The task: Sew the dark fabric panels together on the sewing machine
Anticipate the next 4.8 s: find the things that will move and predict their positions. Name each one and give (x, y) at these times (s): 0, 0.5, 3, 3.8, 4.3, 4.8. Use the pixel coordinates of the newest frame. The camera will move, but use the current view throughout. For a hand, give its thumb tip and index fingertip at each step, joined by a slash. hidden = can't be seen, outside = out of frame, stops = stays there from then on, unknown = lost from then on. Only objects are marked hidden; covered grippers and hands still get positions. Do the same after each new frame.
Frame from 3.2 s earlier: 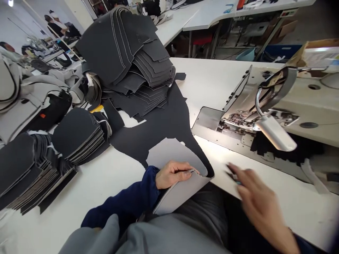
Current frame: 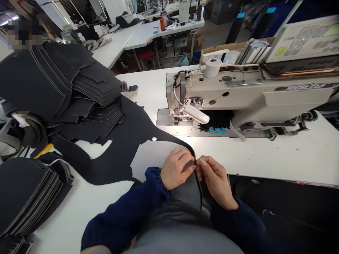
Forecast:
dark panel with grey piece attached: (143, 146) (142, 148) (184, 176) outside hidden hidden
left hand: (195, 165)/(195, 160) (201, 170)/(194, 161) unknown
right hand: (203, 161)/(200, 165) (198, 166)/(198, 166) outside unknown

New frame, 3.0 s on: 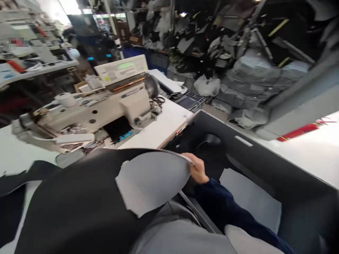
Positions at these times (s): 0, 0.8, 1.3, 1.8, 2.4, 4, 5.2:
dark panel with grey piece attached: (119, 187) (198, 150) hidden hidden hidden hidden hidden
rounded grey fabric piece: hidden hidden hidden hidden hidden (7, 221) outside

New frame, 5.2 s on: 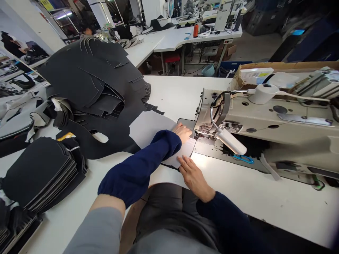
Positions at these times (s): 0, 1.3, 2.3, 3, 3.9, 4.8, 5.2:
large dark fabric panel: (118, 134) (122, 133) (126, 129) (129, 127) (130, 130) (115, 144) (141, 139)
rounded grey fabric piece: (154, 131) (166, 134) (168, 127) (167, 123) (167, 118) (157, 139) (175, 182)
left hand: (189, 138)/(187, 136) (181, 159)/(188, 154) (186, 151)/(193, 150) (192, 143)/(193, 144) (192, 136)/(193, 136) (176, 159)/(185, 158) (142, 162)/(143, 150)
right hand: (185, 169)/(180, 168) (187, 171)/(185, 167) (174, 165)/(176, 156) (180, 156)/(178, 148) (192, 156)/(189, 149) (205, 190)/(197, 184) (211, 204)/(195, 195)

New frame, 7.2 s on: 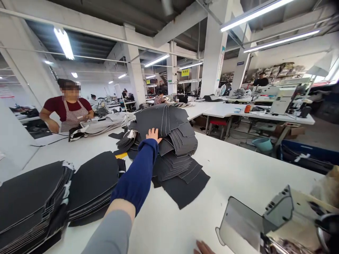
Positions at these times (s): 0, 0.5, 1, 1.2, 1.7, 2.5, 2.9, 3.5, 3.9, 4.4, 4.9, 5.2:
large dark fabric panel: (151, 120) (149, 121) (150, 122) (155, 131) (169, 187) (195, 206) (182, 182) (176, 186) (180, 184) (184, 183) (182, 183) (183, 179)
rounded grey fabric piece: (94, 176) (94, 176) (94, 176) (94, 176) (94, 176) (127, 175) (195, 229) (195, 217) (186, 209) (191, 205) (191, 201) (196, 197)
left hand: (161, 138)/(158, 129) (155, 137)/(155, 131) (155, 136)/(157, 137) (161, 152)/(163, 152) (160, 217)/(164, 204) (166, 211)/(163, 214) outside outside outside/(239, 252) outside/(239, 251) (246, 253)/(240, 247) (250, 242)/(244, 239)

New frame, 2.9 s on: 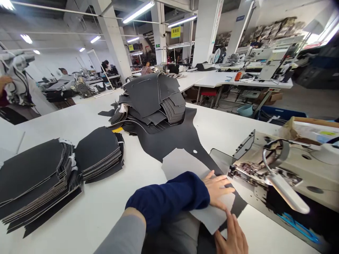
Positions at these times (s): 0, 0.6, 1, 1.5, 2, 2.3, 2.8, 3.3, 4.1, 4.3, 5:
large dark fabric panel: (177, 141) (173, 144) (177, 141) (179, 140) (178, 140) (179, 138) (178, 137) (183, 137) stops
rounded grey fabric piece: (188, 171) (189, 165) (185, 161) (189, 159) (190, 156) (193, 153) (193, 151) (200, 160) (201, 159) (201, 157) (203, 152)
left hand: (230, 213)/(235, 192) (230, 198)/(228, 188) (225, 186)/(217, 179) (223, 183)/(218, 178) (222, 178)/(219, 176) (225, 172)/(222, 172) (226, 170)/(224, 169) (216, 199)/(223, 189) (213, 190)/(224, 191) (216, 188)/(225, 188) (217, 184)/(223, 184)

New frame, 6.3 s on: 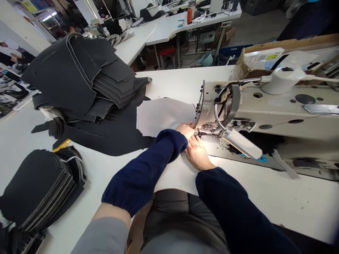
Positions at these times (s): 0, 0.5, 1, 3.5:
large dark fabric panel: (124, 124) (121, 132) (115, 134) hidden
rounded grey fabric piece: (164, 116) (163, 117) (160, 124) hidden
left hand: (193, 133)/(195, 132) (192, 134)/(196, 131) (184, 140)/(185, 138) (110, 113)/(105, 103)
right hand: (185, 146)/(184, 140) (200, 179)/(196, 166) (201, 191)/(197, 178) unknown

